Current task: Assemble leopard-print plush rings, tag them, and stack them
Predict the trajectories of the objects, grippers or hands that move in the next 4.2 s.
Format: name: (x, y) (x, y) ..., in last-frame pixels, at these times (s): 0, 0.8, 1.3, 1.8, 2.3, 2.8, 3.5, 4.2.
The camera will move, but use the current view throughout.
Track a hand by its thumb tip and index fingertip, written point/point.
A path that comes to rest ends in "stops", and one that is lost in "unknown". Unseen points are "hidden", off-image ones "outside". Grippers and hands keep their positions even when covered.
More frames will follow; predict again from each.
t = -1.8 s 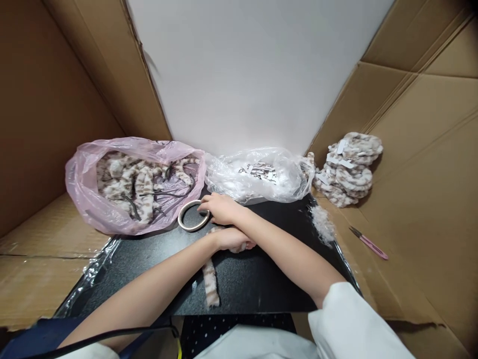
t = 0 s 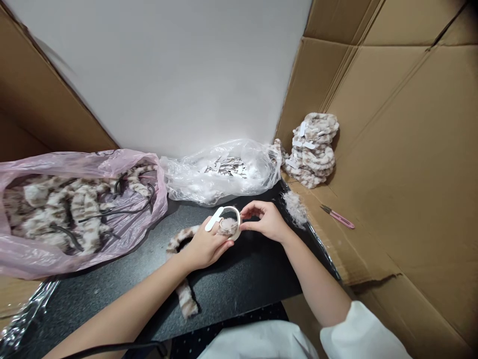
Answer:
leopard-print plush strip: (176, 241) (172, 242) (174, 240) (169, 241) (168, 239) (167, 243) (150, 257) (237, 222)
white tape roll: (228, 222) (234, 222) (231, 222) (222, 217) (220, 217) (215, 215) (214, 219) (221, 240)
strip of white tape: hidden (253, 226) (255, 242) (247, 224) hidden hidden (286, 164) (271, 185)
left hand: (230, 240)/(234, 239) (229, 234)/(229, 241) (231, 233)/(229, 238) (222, 226)/(221, 234) (222, 225)/(220, 233) (218, 218)/(209, 230) (219, 232)/(216, 236) (236, 230)/(219, 244)
right hand: (237, 229)/(242, 216) (260, 225)/(258, 218) (282, 251)/(277, 243) (267, 235)/(271, 225) (223, 228)/(229, 221) (227, 224)/(227, 224) (290, 188)/(292, 159) (241, 223)/(265, 182)

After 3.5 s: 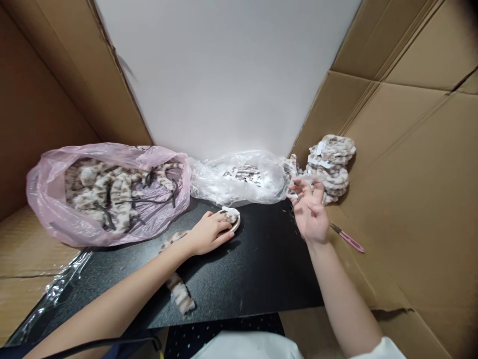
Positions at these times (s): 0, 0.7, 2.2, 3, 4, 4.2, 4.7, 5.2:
leopard-print plush strip: (170, 244) (253, 225) (226, 262) (225, 257) (221, 260) (190, 248) (191, 249) (185, 247)
white tape roll: (229, 219) (237, 239) (228, 218) stops
strip of white tape: (305, 178) (287, 196) (263, 199) (263, 198) (263, 198) (271, 218) (254, 252) (256, 256)
left hand: (232, 233)/(228, 236) (254, 232)/(235, 242) (250, 224)/(251, 233) (249, 224)/(244, 228) (249, 227)/(244, 239) (248, 224)/(242, 237) (251, 227)/(246, 240) (248, 234)/(244, 246)
right hand: (306, 201)/(311, 175) (255, 227)/(282, 192) (251, 229)/(269, 196) (254, 230)/(271, 196) (253, 230)/(269, 196) (301, 209)/(292, 215) (245, 232)/(249, 245) (244, 237)/(251, 248)

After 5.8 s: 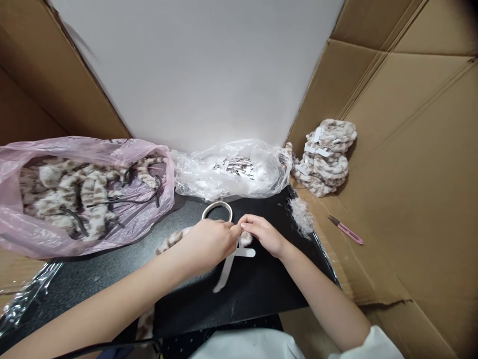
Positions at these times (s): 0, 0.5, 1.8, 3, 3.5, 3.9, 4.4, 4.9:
leopard-print plush strip: (170, 241) (180, 240) (175, 249) (165, 253) (167, 253) (163, 253) (168, 253) (171, 252)
strip of white tape: (226, 271) hidden hidden (232, 242) (230, 246) (227, 247) hidden hidden
white plastic hang tag: (245, 252) (245, 253) (239, 225) (236, 232) (240, 239) (242, 246) (246, 254) (258, 272)
left hand: (232, 240)/(231, 243) (230, 239)/(238, 238) (232, 241)/(236, 246) (228, 239)/(231, 241) (231, 235)/(229, 235) (230, 233)/(226, 232) (229, 254)/(237, 256) (227, 265)/(242, 261)
right hand: (239, 224)/(240, 230) (241, 226)/(246, 233) (236, 230)/(235, 235) (233, 242)/(228, 250) (234, 242)/(230, 249) (246, 237)/(235, 235) (232, 237)/(241, 248) (227, 247)/(238, 263)

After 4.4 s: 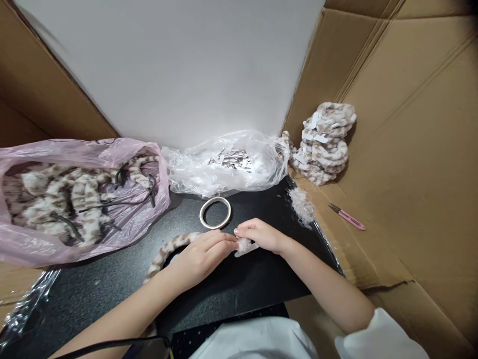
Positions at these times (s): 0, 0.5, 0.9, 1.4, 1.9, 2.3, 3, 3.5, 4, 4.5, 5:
leopard-print plush strip: (164, 253) (168, 252) (170, 252) (170, 253) (171, 252) (169, 252) (157, 257) (155, 259) (157, 257) (155, 259) (153, 257)
white plastic hang tag: (246, 248) (259, 265) (234, 228) (240, 254) (241, 241) (243, 240) (235, 246) (231, 247) (230, 250) (229, 246) (223, 251)
left hand: (228, 250)/(237, 251) (227, 261)/(243, 255) (228, 251)/(238, 252) (228, 261)/(241, 260) (230, 250)/(237, 252) (235, 244)/(238, 248) (228, 240)/(227, 246) (230, 236)/(225, 232) (230, 235)/(226, 231) (229, 237)/(224, 232) (227, 236)/(217, 233)
right hand: (230, 232)/(241, 243) (226, 242)/(239, 257) (228, 241)/(234, 237) (230, 247)/(234, 246) (229, 242)/(236, 240) (232, 237)/(237, 239) (234, 241)/(233, 251) (231, 241)/(231, 249) (230, 241)/(230, 249) (231, 240)/(233, 248) (230, 255)/(227, 253)

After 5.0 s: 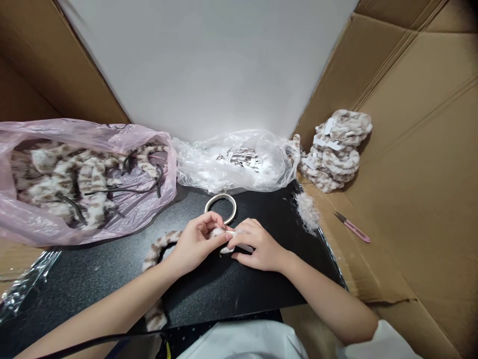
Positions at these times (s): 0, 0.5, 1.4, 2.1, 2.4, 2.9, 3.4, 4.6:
strip of white tape: (230, 235) hidden hidden hidden (240, 239) (237, 235) (235, 232) hidden
white plastic hang tag: (227, 249) (247, 254) (244, 237) (245, 237) (243, 230) (245, 245) (240, 250) (243, 249)
left hand: (233, 234)/(222, 230) (230, 257)/(233, 271) (233, 248)/(223, 259) (232, 246)/(232, 254) (232, 241)/(235, 245) (232, 238)/(231, 239) (233, 233)/(228, 233) (234, 239)/(233, 243)
right hand: (233, 254)/(230, 251) (235, 240)/(238, 232) (237, 233)/(250, 226) (238, 234)/(252, 223) (237, 235)/(253, 227) (238, 237)/(246, 233) (238, 239)/(240, 229) (240, 234)/(248, 225)

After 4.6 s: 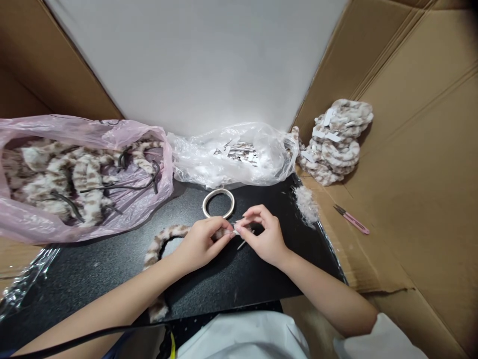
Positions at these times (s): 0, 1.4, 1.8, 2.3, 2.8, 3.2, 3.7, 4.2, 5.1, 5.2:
leopard-print plush strip: (158, 245) (162, 249) (162, 249) (160, 246) (160, 248) (150, 290) (164, 282) (239, 218) (223, 257) (224, 257)
strip of white tape: hidden (230, 229) (235, 230) (236, 229) (233, 225) (226, 210) (212, 181) hidden hidden hidden
white plastic hang tag: (241, 243) (238, 243) (241, 245) hidden hidden hidden hidden hidden (223, 195) (227, 197)
left hand: (232, 233)/(231, 237) (230, 227)/(223, 231) (232, 228)/(226, 232) (235, 237)/(232, 231) (232, 222)/(229, 235) (217, 207)/(213, 225) (210, 175)/(235, 185) (193, 172)/(209, 189) (222, 206)/(224, 205) (223, 207)/(226, 205)
right hand: (238, 228)/(246, 219) (240, 237)/(238, 230) (235, 235)/(242, 223) (236, 234)/(238, 227) (240, 221)/(240, 217) (229, 231)/(233, 261) (196, 234)/(169, 257) (326, 169)/(307, 181) (233, 212)/(235, 214) (233, 212)/(236, 215)

